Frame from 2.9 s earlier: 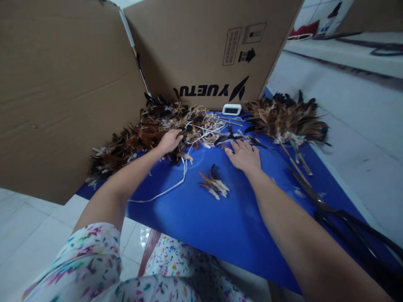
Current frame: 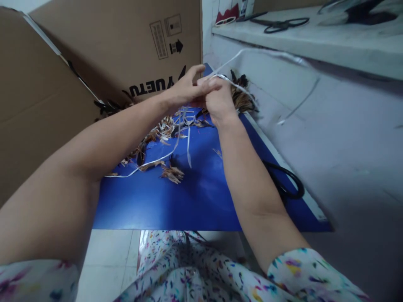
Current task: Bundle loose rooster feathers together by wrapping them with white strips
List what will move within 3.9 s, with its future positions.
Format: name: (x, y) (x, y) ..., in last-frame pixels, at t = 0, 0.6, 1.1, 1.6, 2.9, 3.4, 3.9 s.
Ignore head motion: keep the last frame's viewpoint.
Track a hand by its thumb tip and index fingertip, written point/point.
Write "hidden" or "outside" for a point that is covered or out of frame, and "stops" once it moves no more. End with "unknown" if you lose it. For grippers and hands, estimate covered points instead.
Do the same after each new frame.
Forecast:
white binding strips: (211, 77) (180, 84) (162, 69) (168, 35) hidden (178, 167) (178, 167)
left hand: (216, 85)/(211, 71) (147, 95)/(147, 96) (81, 33)/(77, 40) outside/(188, 18) (177, 178)/(184, 176) (185, 210)/(197, 202) (187, 209)/(198, 202)
right hand: (195, 72)/(193, 80) (222, 70)/(219, 78) (236, 77)/(235, 77) (186, 57)/(197, 41) unknown

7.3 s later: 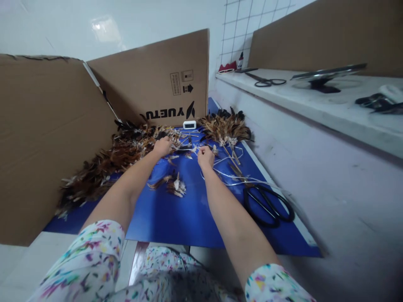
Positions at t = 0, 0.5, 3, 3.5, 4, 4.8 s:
white binding strips: (222, 162) (221, 161) hidden hidden (192, 170) hidden

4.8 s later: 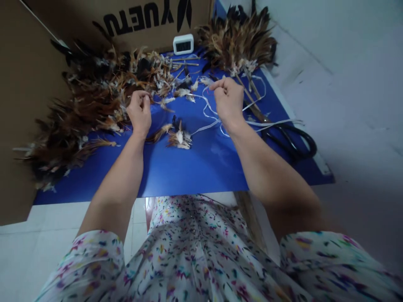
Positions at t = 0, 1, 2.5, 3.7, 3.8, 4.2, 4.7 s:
white binding strips: hidden (264, 110) (280, 115) (261, 112) stops
left hand: (147, 96)/(149, 98) (164, 125)/(162, 127) (71, 145)/(61, 135) (177, 141)/(181, 132) (179, 142)/(184, 135) (181, 142)/(185, 141) (180, 139)/(181, 140)

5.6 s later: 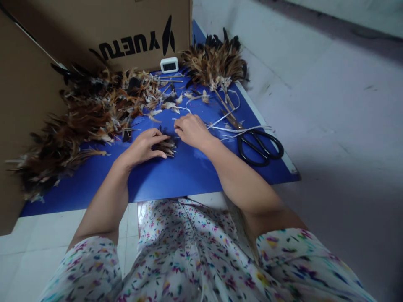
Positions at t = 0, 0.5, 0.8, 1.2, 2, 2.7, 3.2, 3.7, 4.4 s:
small bunch of rooster feathers: (167, 146) (168, 145) (169, 144) (155, 132) (161, 138) (162, 139) (162, 137) (163, 139) (156, 121)
left hand: (168, 155)/(171, 139) (170, 148)/(170, 146) (170, 144)/(170, 145) (160, 130)/(156, 132) (165, 132)/(162, 140) (164, 131)/(165, 139) (165, 134)/(160, 140) (165, 133)/(165, 142) (160, 128)/(160, 127)
right hand: (178, 128)/(176, 130) (178, 129)/(175, 130) (177, 130)/(174, 131) (169, 124)/(163, 118) (155, 143)/(153, 124) (158, 145)/(149, 122) (162, 138)/(158, 138) (163, 136)/(164, 140) (158, 124)/(167, 131)

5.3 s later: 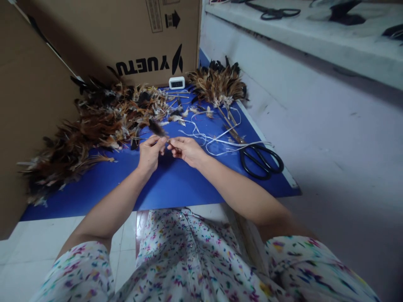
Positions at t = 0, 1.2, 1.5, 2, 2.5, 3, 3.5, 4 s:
small bunch of rooster feathers: (161, 134) (162, 133) (171, 134) (173, 137) (176, 136) (174, 135) (159, 126) (147, 123)
left hand: (168, 137)/(167, 140) (168, 138)/(165, 144) (166, 142)/(166, 148) (169, 143)/(170, 148) (174, 144)/(173, 148) (173, 146)/(173, 149) (164, 135)/(162, 139) (153, 129)/(151, 133)
right hand: (167, 140)/(170, 143) (166, 142)/(167, 139) (166, 142)/(168, 140) (167, 141)/(171, 139) (169, 138)/(175, 143) (167, 139)/(174, 141) (190, 124)/(189, 124) (192, 147)/(192, 150)

